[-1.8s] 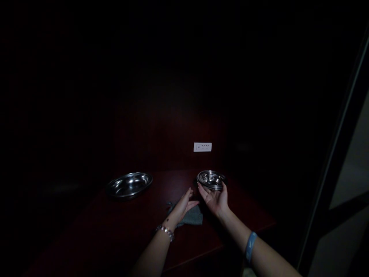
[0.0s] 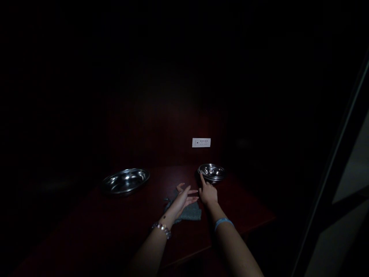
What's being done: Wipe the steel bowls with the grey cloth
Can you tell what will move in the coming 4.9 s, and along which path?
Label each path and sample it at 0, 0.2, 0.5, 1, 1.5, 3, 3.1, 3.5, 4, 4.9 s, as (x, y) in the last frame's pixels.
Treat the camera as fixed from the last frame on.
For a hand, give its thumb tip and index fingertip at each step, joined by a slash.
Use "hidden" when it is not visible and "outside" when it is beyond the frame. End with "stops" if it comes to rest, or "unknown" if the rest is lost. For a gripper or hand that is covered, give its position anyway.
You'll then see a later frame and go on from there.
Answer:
left hand: (190, 187)/(186, 185) (191, 186)/(186, 184) (191, 186)/(187, 184) (191, 187)/(188, 185) (191, 188)/(191, 188) (140, 189)/(137, 188) unknown
right hand: (201, 189)/(201, 175) (201, 191)/(205, 176) (202, 191)/(208, 177) (206, 187)/(215, 176) (207, 189)/(210, 188) stops

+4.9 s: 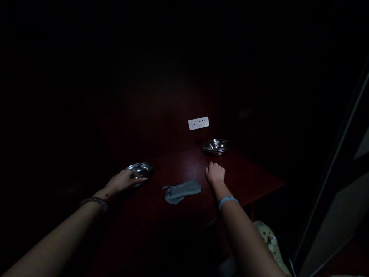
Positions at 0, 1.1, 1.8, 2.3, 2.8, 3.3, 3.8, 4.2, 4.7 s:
wide steel bowl: hidden (167, 167) (185, 157) (189, 160) (187, 166) stops
right hand: (208, 168)/(211, 167) (198, 151)/(186, 161) (197, 162)/(195, 160) (200, 167)/(199, 165) (199, 168)/(198, 168) stops

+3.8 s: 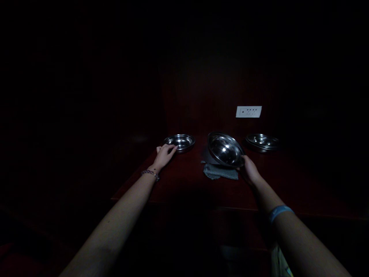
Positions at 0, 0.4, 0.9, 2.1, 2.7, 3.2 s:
wide steel bowl: (225, 149) (225, 150) (224, 150) (223, 151) (223, 152) (220, 155)

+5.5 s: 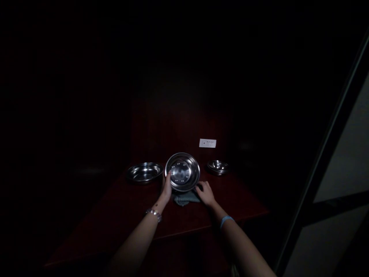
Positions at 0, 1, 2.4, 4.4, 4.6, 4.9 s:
wide steel bowl: (182, 172) (179, 175) (189, 182) (190, 180) stops
grey cloth: (188, 199) (206, 180) (201, 190) (192, 193) (192, 194) (194, 190)
left hand: (169, 172)/(171, 168) (168, 173)/(168, 168) (177, 176)/(179, 172) (183, 186)/(182, 177) stops
right hand: (196, 186)/(195, 185) (212, 180)/(207, 183) (196, 196)/(192, 191) (191, 200)/(188, 191) (191, 199)/(189, 191) (193, 197)/(192, 189)

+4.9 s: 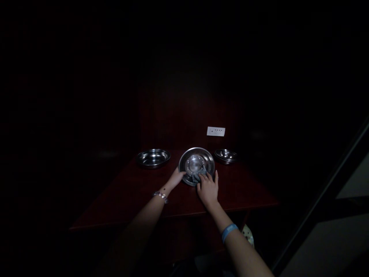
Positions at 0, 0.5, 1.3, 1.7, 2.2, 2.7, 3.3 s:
grey cloth: (199, 176) (198, 178) (191, 180) (190, 182) (190, 182) (197, 177) (207, 166)
right hand: (199, 183)/(198, 175) (198, 184)/(196, 176) (195, 186)/(190, 178) (197, 185)/(191, 179) (197, 184)/(191, 179) (202, 180)/(196, 175) (209, 175)/(208, 165)

